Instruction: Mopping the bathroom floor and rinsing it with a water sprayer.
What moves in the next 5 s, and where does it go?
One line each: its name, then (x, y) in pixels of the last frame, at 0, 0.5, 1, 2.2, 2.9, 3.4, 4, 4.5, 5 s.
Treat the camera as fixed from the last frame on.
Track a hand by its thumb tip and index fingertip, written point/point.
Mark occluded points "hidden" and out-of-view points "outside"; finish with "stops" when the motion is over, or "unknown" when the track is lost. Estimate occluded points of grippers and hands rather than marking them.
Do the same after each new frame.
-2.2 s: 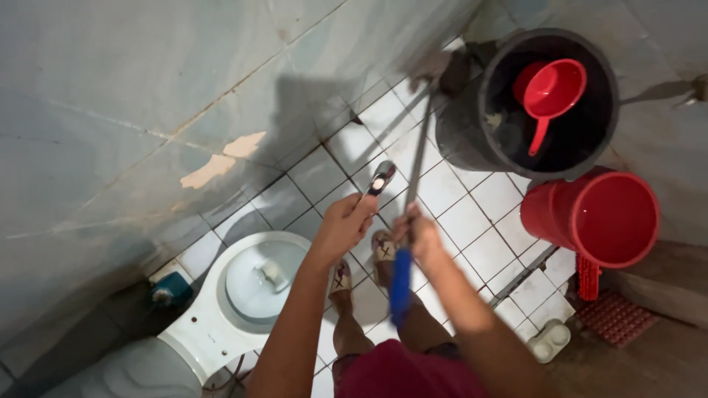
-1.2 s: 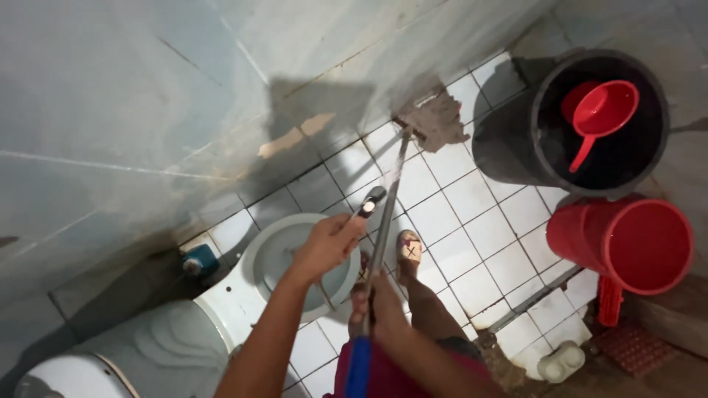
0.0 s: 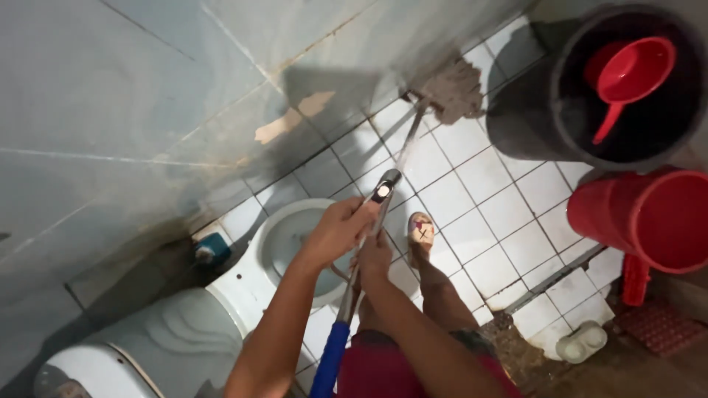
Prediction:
mop with metal pole and blue grip: (384, 208) (437, 139) (419, 170) (468, 224) (467, 261) (471, 328) (515, 316) (484, 327) (529, 314)
chrome handheld water sprayer with hose: (383, 190) (396, 146) (370, 178) (391, 191) (458, 246) (473, 284) (506, 285) (537, 303) (562, 290)
left hand: (374, 204)/(373, 222) (392, 162)/(389, 180) (362, 191)/(360, 206) (390, 208)/(391, 220) (448, 256)/(442, 266) (466, 297)/(460, 310) (496, 297)/(486, 306) (525, 314)/(516, 320) (550, 299)/(538, 303)
right hand: (372, 229)/(369, 227) (429, 150)/(428, 151) (398, 212)/(402, 203) (476, 304)/(489, 278) (474, 347)/(480, 328) outside outside/(509, 389) outside (489, 374)/(501, 366)

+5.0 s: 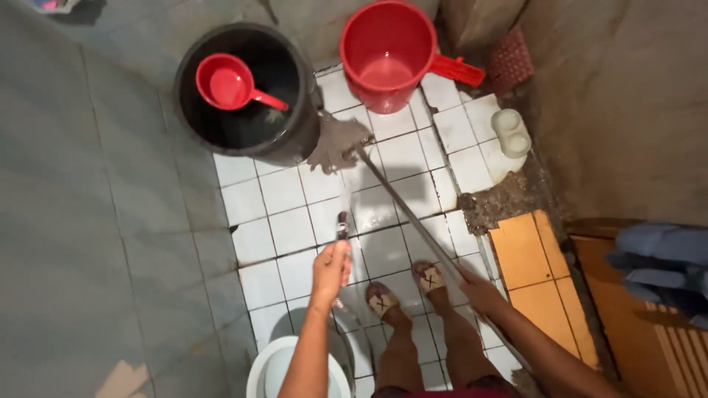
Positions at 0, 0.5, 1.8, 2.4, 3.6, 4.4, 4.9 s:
mop with metal pole and blue grip: (414, 219) (415, 226) (461, 269) (469, 237) (518, 241) (520, 205) (530, 230)
chrome handheld water sprayer with hose: (342, 229) (350, 221) (389, 261) (423, 236) (448, 248) (442, 222) (462, 235)
left hand: (344, 244)/(349, 253) (353, 235)/(353, 252) (390, 272)/(388, 287) (419, 247)/(418, 258) (444, 262)/(449, 272) (447, 240)/(451, 249) (464, 250)/(471, 258)
right hand: (458, 283)/(456, 265) (461, 296)/(455, 289) (530, 384)/(526, 375) (507, 303)/(506, 291) (599, 367)/(595, 351) (579, 267)/(572, 268) (627, 306)/(607, 297)

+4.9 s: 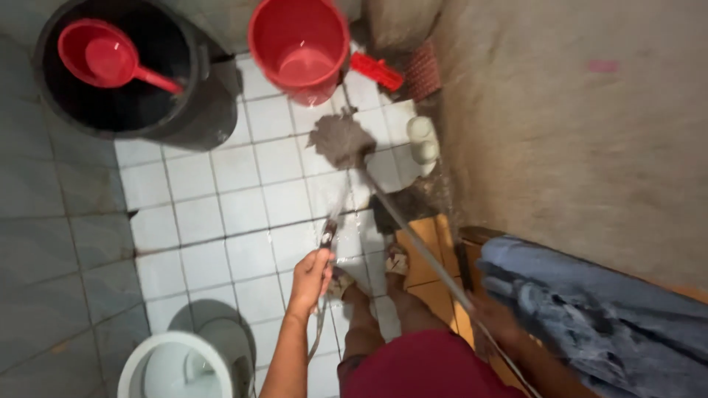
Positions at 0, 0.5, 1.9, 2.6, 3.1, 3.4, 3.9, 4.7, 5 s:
mop with metal pole and blue grip: (408, 232) (406, 228) (343, 213) (342, 211) (288, 220) (225, 242) (313, 239) (278, 259) (340, 201)
chrome handheld water sprayer with hose: (327, 237) (295, 259) (250, 353) (264, 370) (259, 361) (248, 367) (255, 352) (261, 380) (267, 361)
left hand: (326, 251)/(334, 259) (296, 273)/(307, 280) (254, 360)/(272, 355) (272, 373)/(288, 361) (269, 366)/(283, 354) (256, 371)/(271, 357) (261, 358)/(276, 345) (269, 382)/(283, 368) (274, 365)/(289, 352)
right hand: (470, 306)/(461, 296) (469, 307)/(469, 282) (448, 193)/(431, 177) (449, 169)/(423, 158) (364, 176)/(342, 171) (289, 215)/(261, 211) (404, 200)/(383, 195) (365, 211)/(328, 218) (436, 118)/(414, 128)

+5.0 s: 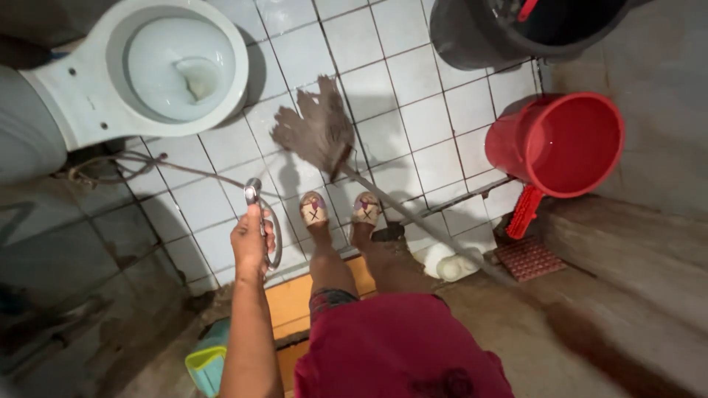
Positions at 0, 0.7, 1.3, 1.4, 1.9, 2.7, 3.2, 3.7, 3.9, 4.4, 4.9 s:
mop with metal pole and blue grip: (412, 217) (413, 178) (260, 205) (224, 204) (259, 218) (234, 228) (326, 235) (265, 245) (256, 257) (315, 244) (347, 241)
chrome handheld water sprayer with hose: (252, 195) (161, 239) (151, 242) (152, 240) (136, 285) (96, 272) (193, 269) (48, 278) (21, 291) (39, 275) (17, 268)
left hand: (252, 205)/(266, 215) (166, 248)/(188, 249) (158, 253)/(177, 256) (158, 252)/(177, 256) (149, 291)/(170, 293) (103, 279)/(133, 283) (197, 281)/(220, 285) (62, 284)/(98, 286) (30, 288)/(65, 301) (50, 279)/(91, 284) (23, 286)/(87, 273)
right hand: (521, 314)/(507, 293) (550, 159)/(558, 149) (350, 242)/(339, 219) (304, 234)/(295, 213) (367, 258)/(354, 237) (304, 266)/(297, 244) (462, 296)/(446, 269) (340, 273)/(328, 253) (284, 273)/(283, 254) (395, 275)/(382, 257) (499, 285)/(485, 272)

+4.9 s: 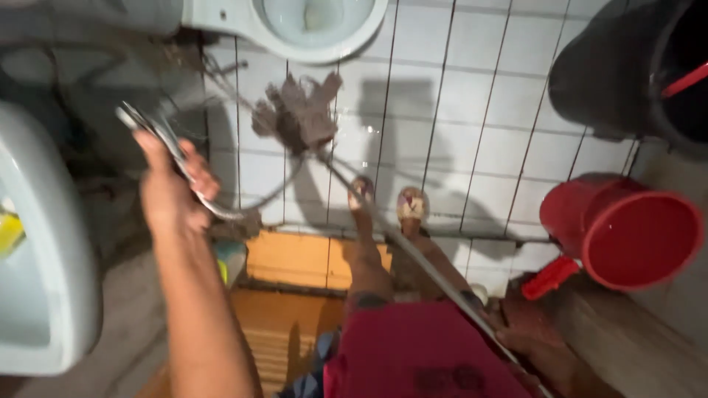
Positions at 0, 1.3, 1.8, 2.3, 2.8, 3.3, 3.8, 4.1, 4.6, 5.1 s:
mop with metal pole and blue grip: (389, 232) (328, 205) (416, 230) (429, 205) (443, 176) (442, 229) (448, 205) (455, 164) (447, 207) (475, 216)
chrome handheld water sprayer with hose: (138, 122) (360, 105) (411, 119) (404, 140) (395, 143) (408, 133) (414, 138) (418, 135) (410, 138) (359, 131)
left hand: (137, 140)/(186, 154) (355, 114)/(359, 142) (407, 128)/(399, 154) (400, 151)/(395, 171) (390, 152)/(385, 171) (400, 147)/(396, 165) (405, 148)/(401, 166) (410, 147)/(403, 165) (401, 151)/(394, 168) (354, 142)/(357, 161)
right hand: (521, 341)/(509, 323) (349, 238)/(348, 223) (467, 314)/(460, 296) unknown

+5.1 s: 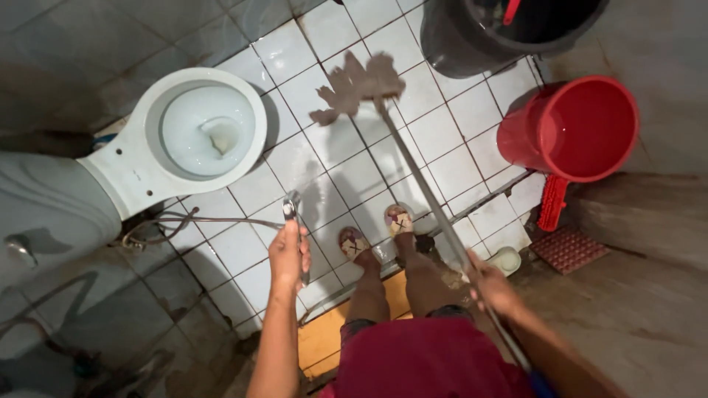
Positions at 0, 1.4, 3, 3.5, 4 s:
mop with metal pole and blue grip: (434, 205) (487, 214) (436, 293) (456, 286) (502, 270)
chrome handheld water sprayer with hose: (290, 210) (432, 165) (302, 121) (450, 176) (414, 74)
left hand: (292, 221)/(306, 232) (425, 180)/(428, 197) (306, 137)/(314, 156) (440, 185)/(437, 204) (413, 89)/(410, 114)
right hand: (466, 269)/(468, 252) (523, 306)/(519, 287) (459, 385)/(461, 372) unknown

